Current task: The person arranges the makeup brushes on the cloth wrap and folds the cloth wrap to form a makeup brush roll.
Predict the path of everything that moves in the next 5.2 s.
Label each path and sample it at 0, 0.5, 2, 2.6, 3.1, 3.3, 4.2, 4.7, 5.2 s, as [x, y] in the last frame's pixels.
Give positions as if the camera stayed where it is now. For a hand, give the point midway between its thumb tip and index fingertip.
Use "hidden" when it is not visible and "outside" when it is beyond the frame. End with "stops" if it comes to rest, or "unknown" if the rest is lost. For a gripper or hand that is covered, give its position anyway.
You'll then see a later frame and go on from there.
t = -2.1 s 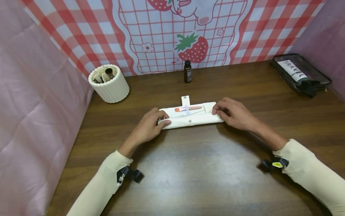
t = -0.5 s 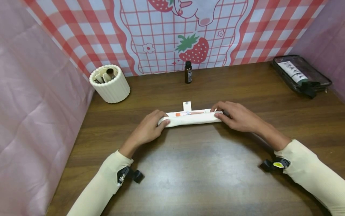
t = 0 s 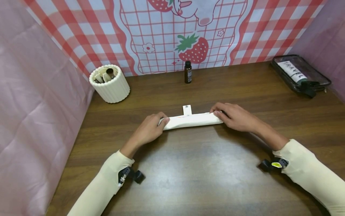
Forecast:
right hand: [212, 113] [212, 111] [205, 119] [205, 120] [195, 119] [191, 120] [190, 120] [191, 124] [193, 124]

